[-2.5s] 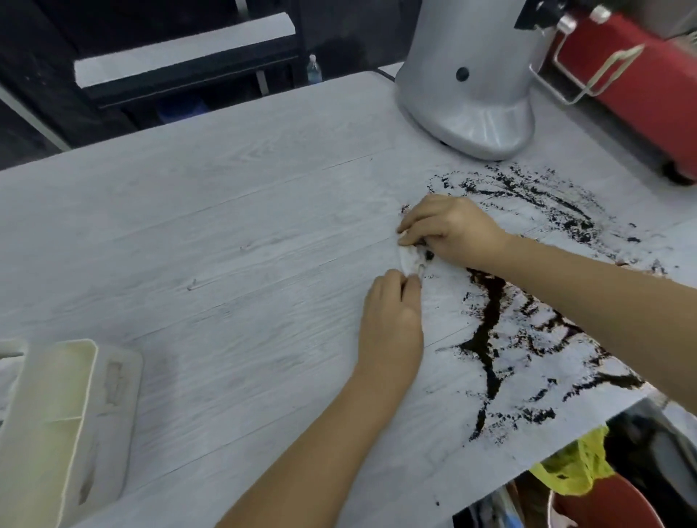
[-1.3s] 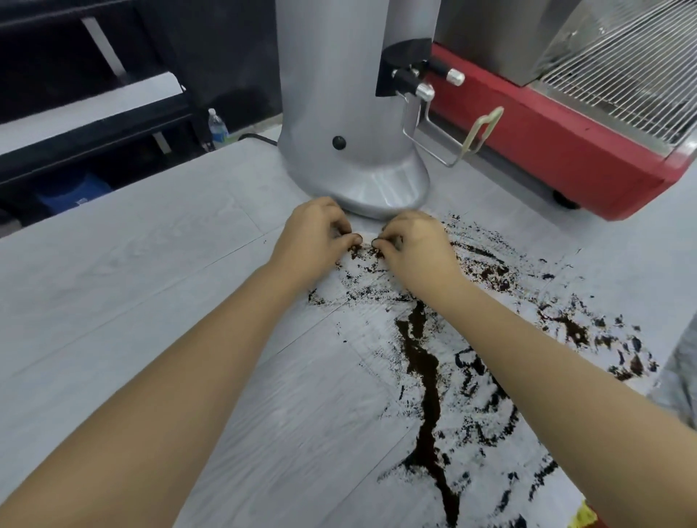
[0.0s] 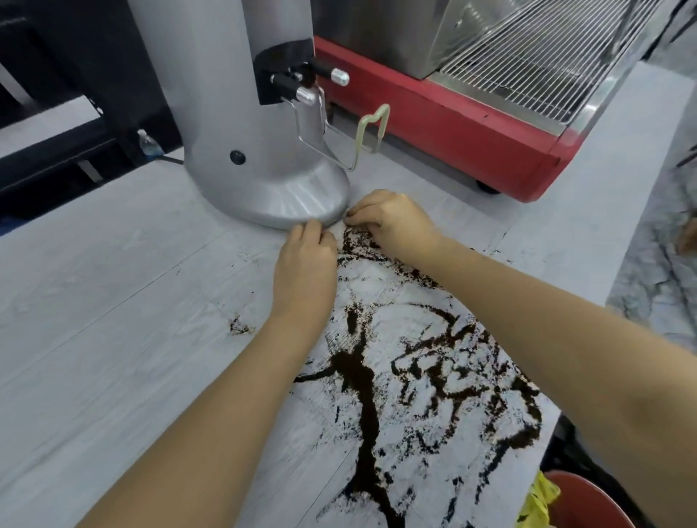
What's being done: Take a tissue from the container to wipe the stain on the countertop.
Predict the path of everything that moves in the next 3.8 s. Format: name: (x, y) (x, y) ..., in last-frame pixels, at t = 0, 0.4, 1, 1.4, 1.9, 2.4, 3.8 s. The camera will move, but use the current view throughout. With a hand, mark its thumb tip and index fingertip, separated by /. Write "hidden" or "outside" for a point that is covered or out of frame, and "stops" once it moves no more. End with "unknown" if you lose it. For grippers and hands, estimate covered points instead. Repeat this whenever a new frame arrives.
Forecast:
white tissue: (338, 230) (390, 301) (471, 227) (434, 319) (511, 259) (534, 282) (454, 434)
left hand: (317, 265)/(323, 246) (356, 305)/(376, 296) (440, 207)/(458, 208) (405, 303)/(420, 305) (469, 244)/(490, 247) (502, 263)/(518, 267) (423, 393)/(444, 403)
right hand: (372, 225)/(352, 222) (422, 300)/(407, 300) (514, 241)/(492, 229) (461, 350)/(454, 337) (569, 265)/(538, 258) (581, 302)/(561, 289) (492, 500)/(475, 472)

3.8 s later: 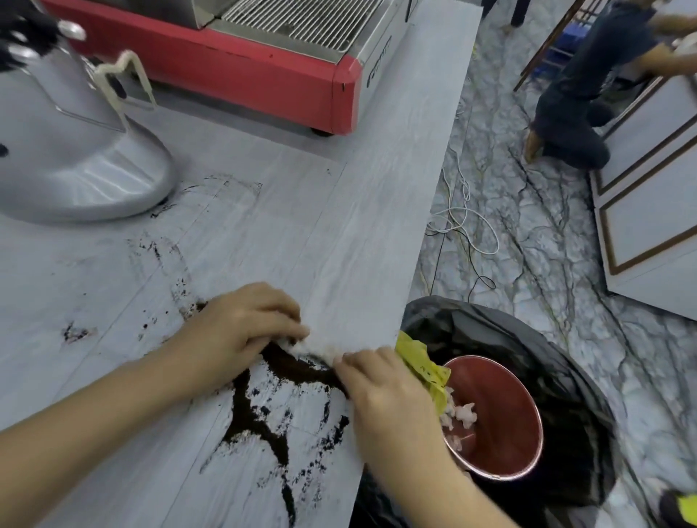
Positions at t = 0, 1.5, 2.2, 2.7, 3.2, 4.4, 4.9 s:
white tissue: (317, 351) (230, 197) (154, 235) (205, 352) (147, 365) (286, 390) (409, 370)
left hand: (280, 326)/(304, 328) (186, 218)/(212, 203) (92, 253)/(125, 238) (150, 394)/(177, 367) (91, 433)/(113, 397) (274, 468)/(279, 417) (398, 444)/(406, 394)
right hand: (360, 390)/(342, 374) (264, 185)/(249, 184) (209, 220)/(187, 223) (250, 323)/(227, 331) (172, 319)/(152, 326) (298, 333)/(274, 358) (424, 319)/(402, 336)

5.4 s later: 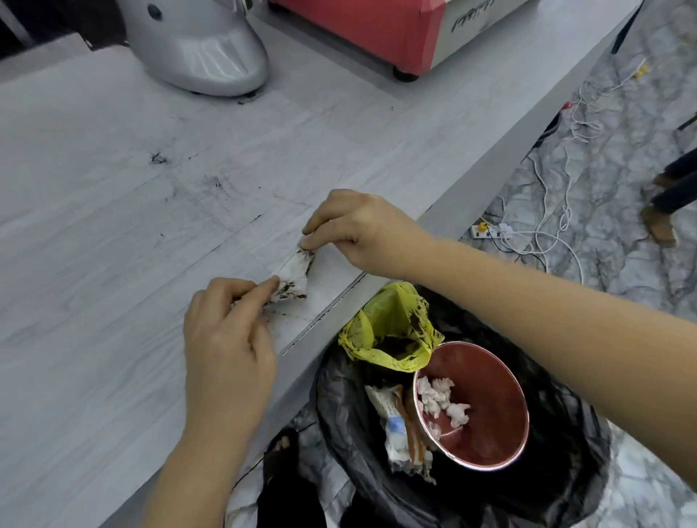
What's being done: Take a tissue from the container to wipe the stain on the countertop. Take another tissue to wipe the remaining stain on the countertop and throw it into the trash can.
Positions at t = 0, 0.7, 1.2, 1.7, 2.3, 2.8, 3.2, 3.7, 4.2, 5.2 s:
white tissue: (293, 273) (285, 292) (410, 284) (392, 329) (399, 343) stops
left hand: (243, 313)/(270, 282) (265, 348)/(272, 315) (379, 317)/(399, 291) (388, 330)/(393, 323) (395, 347)/(397, 326) (226, 502)/(224, 462) outside outside outside unknown
right hand: (332, 228)/(309, 242) (285, 252)/(275, 268) (457, 266)/(437, 263) (404, 338)/(400, 333) (415, 356)/(405, 339) (257, 474)/(243, 445) outside outside outside outside

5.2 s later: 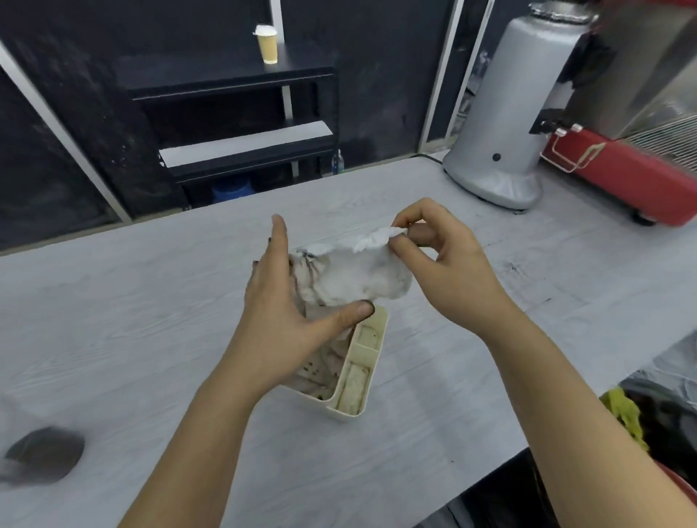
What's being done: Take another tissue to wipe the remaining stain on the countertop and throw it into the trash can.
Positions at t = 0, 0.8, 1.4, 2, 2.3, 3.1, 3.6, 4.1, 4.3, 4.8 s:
white tissue: (351, 270) (499, 267) (500, 240) (421, 208) (422, 206) (410, 177) (433, 231) (381, 186) (409, 215) (397, 184)
left hand: (372, 303)/(282, 214) (468, 261)/(485, 243) (475, 240)/(469, 237) (402, 205)/(416, 198) (417, 206)/(413, 206) (398, 175)/(403, 174) (419, 225)/(429, 225) (370, 184)/(372, 183) (392, 216)/(399, 215) (379, 178)/(383, 178)
right hand: (392, 232)/(394, 234) (513, 279)/(507, 261) (535, 225)/(515, 233) (456, 206)/(439, 205) (441, 204)/(440, 205) (438, 176)/(422, 178) (462, 233)/(447, 229) (413, 186)/(395, 187) (437, 205)/(423, 212) (435, 185)/(417, 185)

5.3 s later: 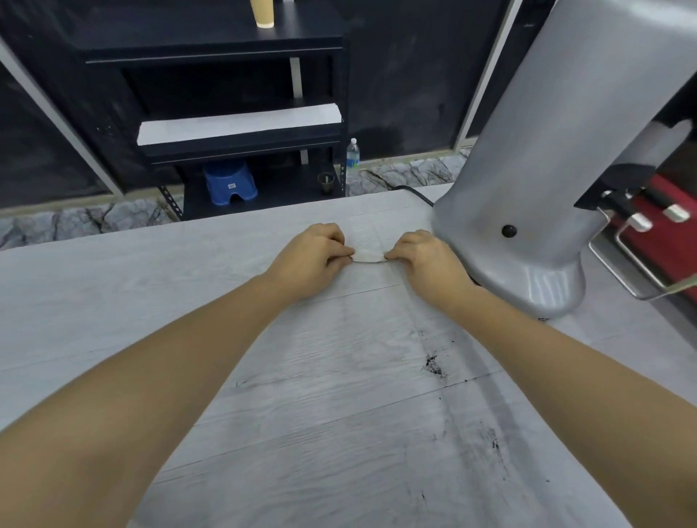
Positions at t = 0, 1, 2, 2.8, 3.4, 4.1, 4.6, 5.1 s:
white tissue: (369, 256) (348, 256) (190, 376) (260, 359) (319, 357) (493, 321) (479, 366) (530, 334)
left hand: (347, 257)/(351, 253) (309, 255)/(325, 255) (161, 423)/(170, 411) (221, 379)/(232, 364) (287, 388)/(299, 381) (448, 305)/(463, 307) (435, 345)/(455, 350) (474, 333)/(486, 329)
right hand: (410, 262)/(389, 259) (394, 269)/(372, 262) (237, 334)/(213, 346) (315, 333)/(298, 341) (353, 329)/(342, 338) (549, 344)/(528, 332) (518, 390)/(508, 383) (576, 344)/(562, 339)

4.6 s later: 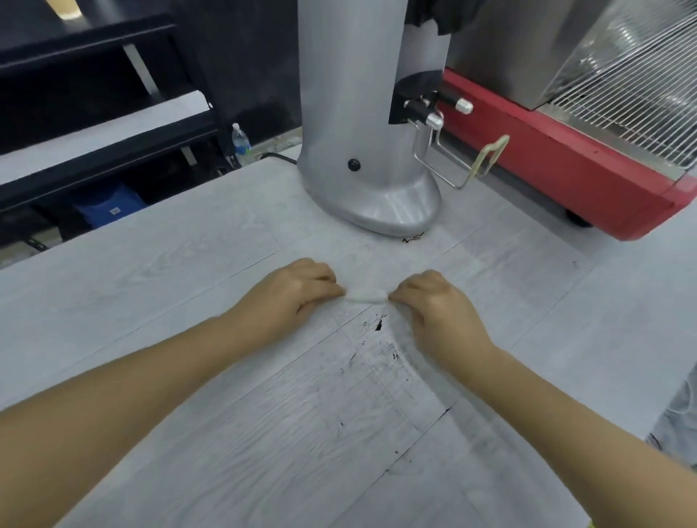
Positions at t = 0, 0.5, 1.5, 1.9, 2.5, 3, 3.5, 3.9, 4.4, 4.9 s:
white tissue: (367, 295) (400, 251) (448, 296) (456, 258) (504, 319) (572, 250) (487, 370) (555, 266) (413, 405) (560, 352)
left hand: (323, 292)/(343, 289) (356, 268)/(365, 261) (404, 303)/(423, 298) (420, 262)/(438, 257) (448, 306)/(476, 309) (530, 242)/(543, 243) (444, 340)/(471, 346) (517, 242)/(533, 248) (367, 377)/(398, 377) (514, 323)/(535, 330)
right hand: (406, 303)/(395, 300) (435, 246)/(428, 246) (498, 290)/(477, 290) (491, 261)/(482, 257) (562, 347)/(540, 330) (624, 272)/(604, 263) (537, 410)/(512, 399) (604, 299)/(584, 284) (459, 476)/(439, 462) (614, 395)/(594, 375)

